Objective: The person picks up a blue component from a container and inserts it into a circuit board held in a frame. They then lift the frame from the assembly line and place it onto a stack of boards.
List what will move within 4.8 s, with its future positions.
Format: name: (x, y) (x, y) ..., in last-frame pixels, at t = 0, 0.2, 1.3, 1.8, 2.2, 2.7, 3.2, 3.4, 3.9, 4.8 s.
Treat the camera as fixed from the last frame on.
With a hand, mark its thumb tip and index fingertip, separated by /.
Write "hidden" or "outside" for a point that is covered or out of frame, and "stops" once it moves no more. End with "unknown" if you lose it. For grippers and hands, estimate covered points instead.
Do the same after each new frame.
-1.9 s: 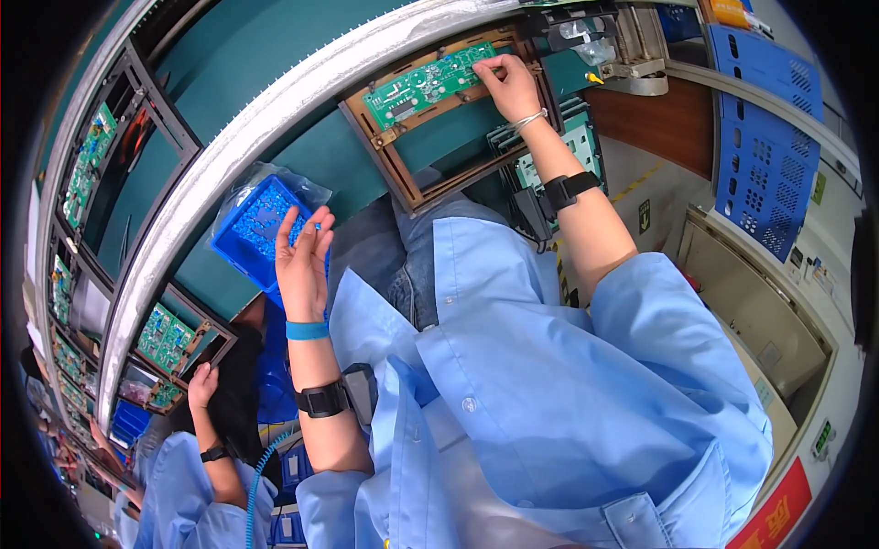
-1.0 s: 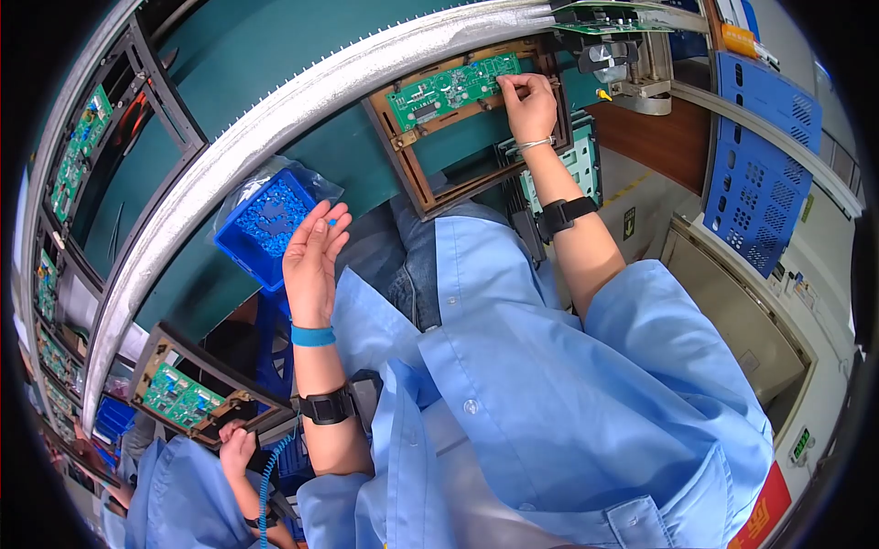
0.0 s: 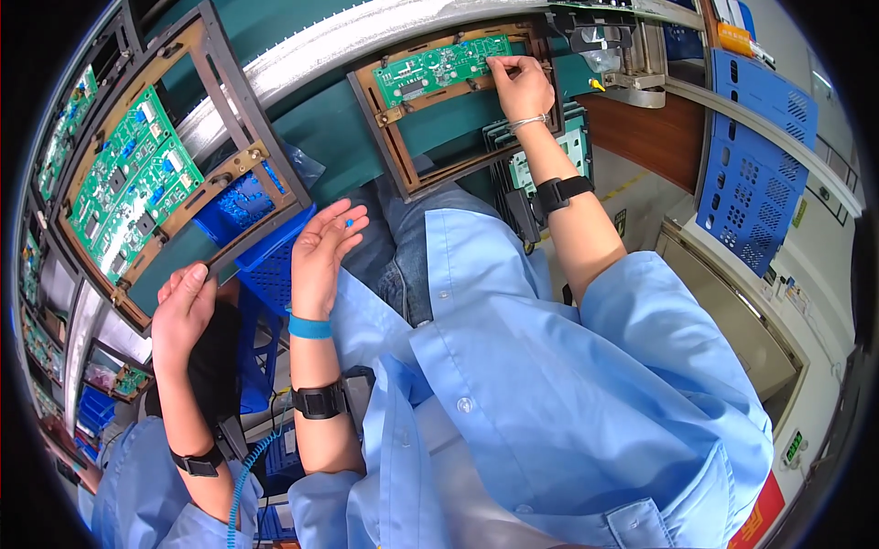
small blue component: (349, 222) (350, 226) (373, 216) (402, 190) (411, 170) (449, 101) (480, 52) (477, 50) (479, 54) (477, 57)
left hand: (340, 219)/(348, 202) (342, 221)/(351, 205) (364, 211)/(375, 193) (392, 184)/(405, 167) (404, 167)/(410, 147) (413, 177)/(421, 161) (343, 205)/(347, 193) (329, 218)/(333, 206) (328, 221)/(332, 212) (321, 226)/(326, 216)
right hand: (490, 62)/(500, 66) (493, 61)/(501, 66) (468, 83)/(471, 69) (411, 195)/(405, 182) (424, 180)/(418, 172) (421, 171)/(412, 162) (483, 58)/(483, 53) stops

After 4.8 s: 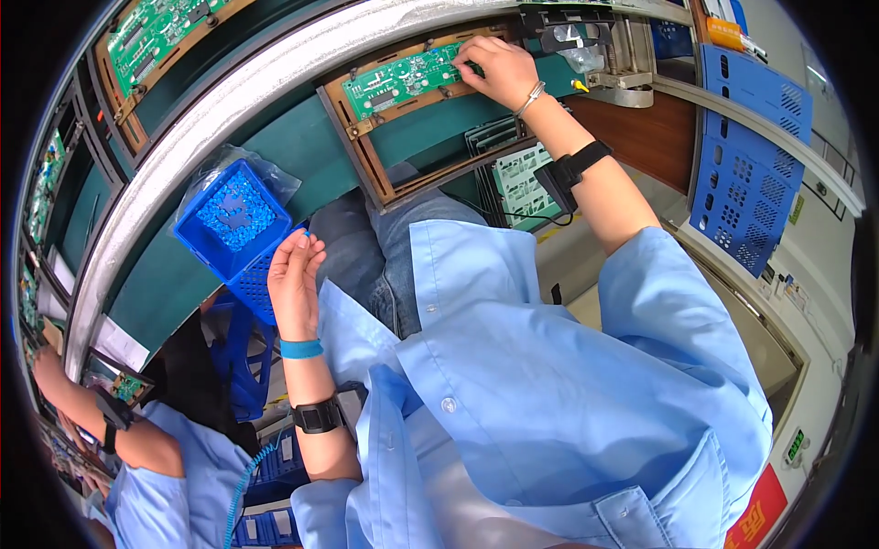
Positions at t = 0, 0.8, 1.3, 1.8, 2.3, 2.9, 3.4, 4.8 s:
small blue component: (309, 236) (363, 188) (417, 115) (460, 68) stops
left hand: (299, 241)/(304, 230) (350, 195)/(359, 186) (332, 202)/(336, 188) (249, 224)/(249, 212) (251, 227)/(253, 213) (256, 228)/(254, 217) (255, 221)/(255, 213) (256, 217)/(255, 213)
right hand: (465, 66)/(462, 61) (372, 194)/(359, 184) (371, 161)/(371, 160) (466, 71)/(469, 66) (468, 74)/(472, 70) stops

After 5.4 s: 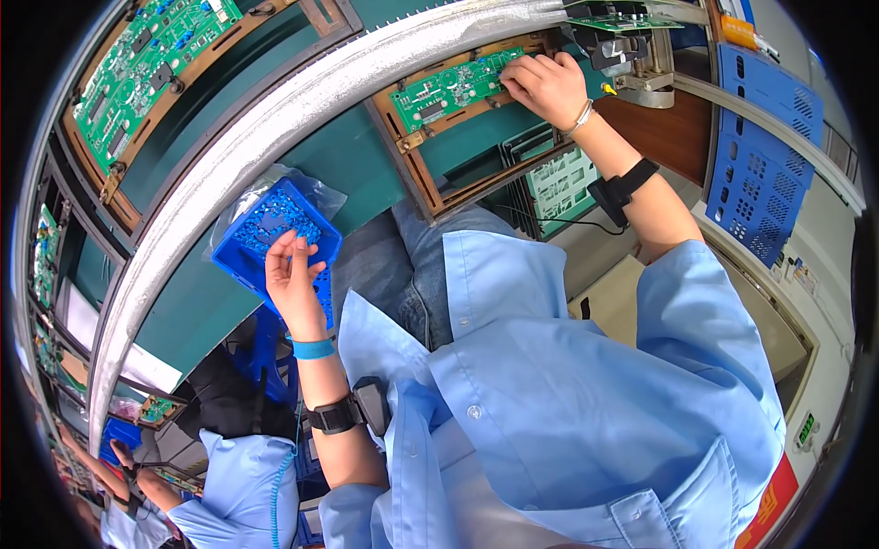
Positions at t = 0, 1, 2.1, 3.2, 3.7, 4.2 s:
brown frame with green circuit board: (471, 117) (471, 117) (471, 117) (471, 117) (468, 116) (486, 141)
left hand: (299, 241)/(293, 233) (327, 346)/(328, 345) (336, 336)/(337, 335) (323, 336)/(323, 335) (429, 190)/(424, 185) (450, 212)/(444, 207)
right hand: (512, 80)/(514, 77) (510, 77)/(509, 70) (509, 76)/(510, 72) (516, 73)/(525, 56) (565, 97)/(568, 87) (583, 127)/(583, 117)

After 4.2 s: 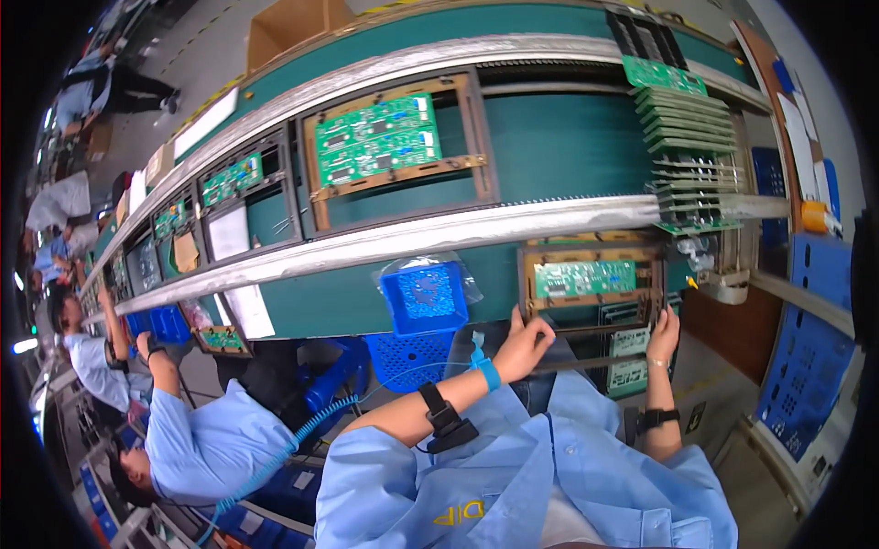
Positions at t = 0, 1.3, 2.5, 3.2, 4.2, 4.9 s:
brown frame with green circuit board: (591, 302) (595, 360) (602, 142) (587, 134) (532, 135) (538, 126)
left hand: (549, 337)/(546, 333) (520, 180)/(525, 167) (470, 168)/(467, 163) (492, 174)/(490, 170) (534, 165)/(532, 162) (547, 164)/(542, 165)
right hand: (664, 312)/(666, 306) (655, 374)/(645, 373) (662, 137)/(656, 139) (646, 130)/(641, 133) (589, 140)/(590, 134) (706, 252)/(702, 246)

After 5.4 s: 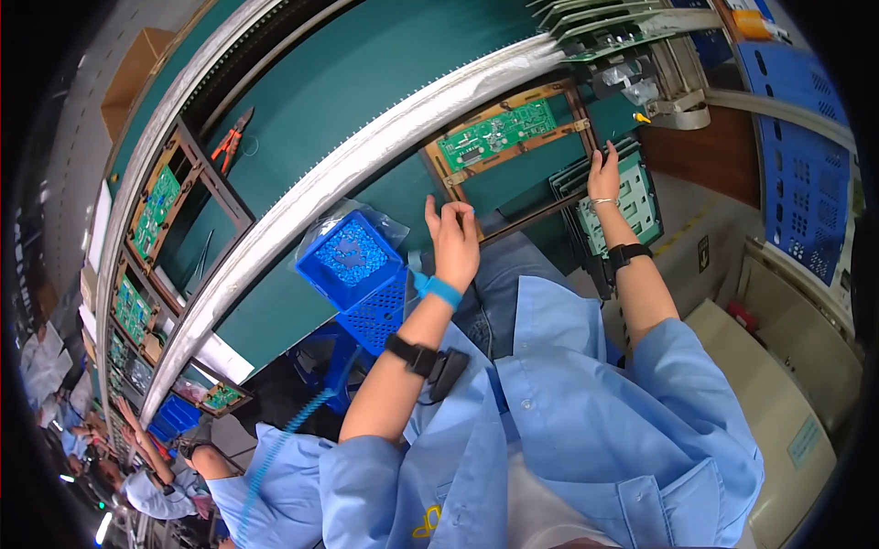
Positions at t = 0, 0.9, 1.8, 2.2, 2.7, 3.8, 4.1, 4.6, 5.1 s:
brown frame with green circuit board: (511, 162) (404, 208) (310, 90) stops
small blue component: hidden (310, 290) (250, 142) (281, 168) (334, 213) (267, 40) (262, 47) (262, 44) (253, 48)
small blue component: hidden hidden hidden hidden hidden (376, 234) (381, 234) (371, 228) (352, 207)
left hand: (478, 218)/(475, 214) (307, 298)/(307, 289) (247, 147)/(251, 148) (303, 163)/(299, 166) (336, 226)/(337, 225) (379, 235)/(379, 236) (379, 236)/(379, 235) (371, 234)/(372, 230) (364, 214)/(366, 207)
right hand: (599, 149)/(606, 142) (574, 201)/(570, 173) (424, 38)/(423, 27) (415, 46)/(424, 15) (340, 209)/(340, 209) (275, 38)/(271, 31) (268, 44)/(269, 36) (284, 44)/(280, 33) (357, 208)/(353, 204)

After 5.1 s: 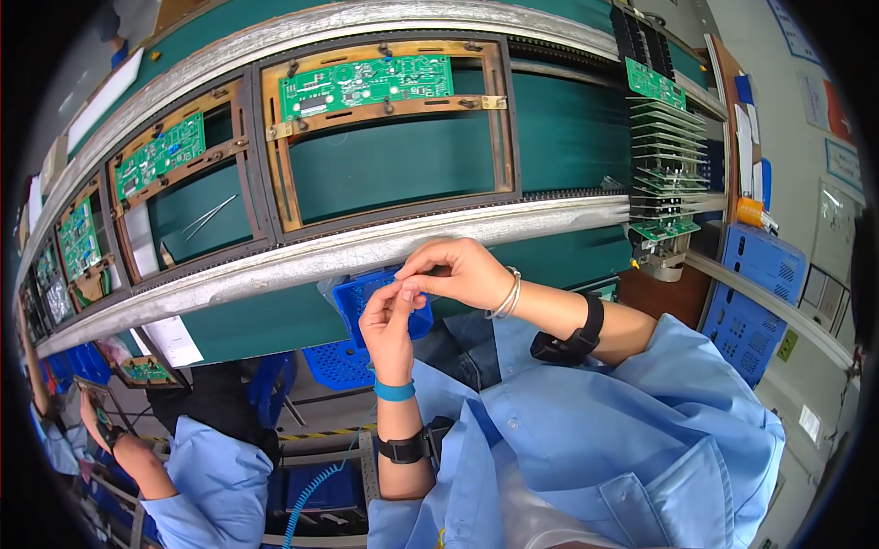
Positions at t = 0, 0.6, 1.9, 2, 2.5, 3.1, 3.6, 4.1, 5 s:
small blue component: (401, 280) (423, 71) (408, 80) (418, 73) hidden hidden hidden hidden hidden
small blue component: hidden hidden (392, 301) (390, 301) (374, 67) (430, 48) (479, 61) (512, 64) (524, 60)
left hand: (408, 290)/(408, 283) (372, 307)/(369, 295) (392, 308)/(388, 301) (387, 307)/(383, 300) (372, 81)/(369, 75) (431, 64)/(428, 57) (477, 65)/(473, 58) (513, 68)/(509, 61) (524, 61)/(522, 54)
right hand: (413, 287)/(407, 281) (432, 68)/(424, 64) (423, 78)/(415, 68) (426, 72)/(420, 61) (390, 338)/(385, 333) (359, 325)/(359, 320) (350, 333)/(349, 328) (338, 345)/(336, 342) (329, 350)/(333, 345)

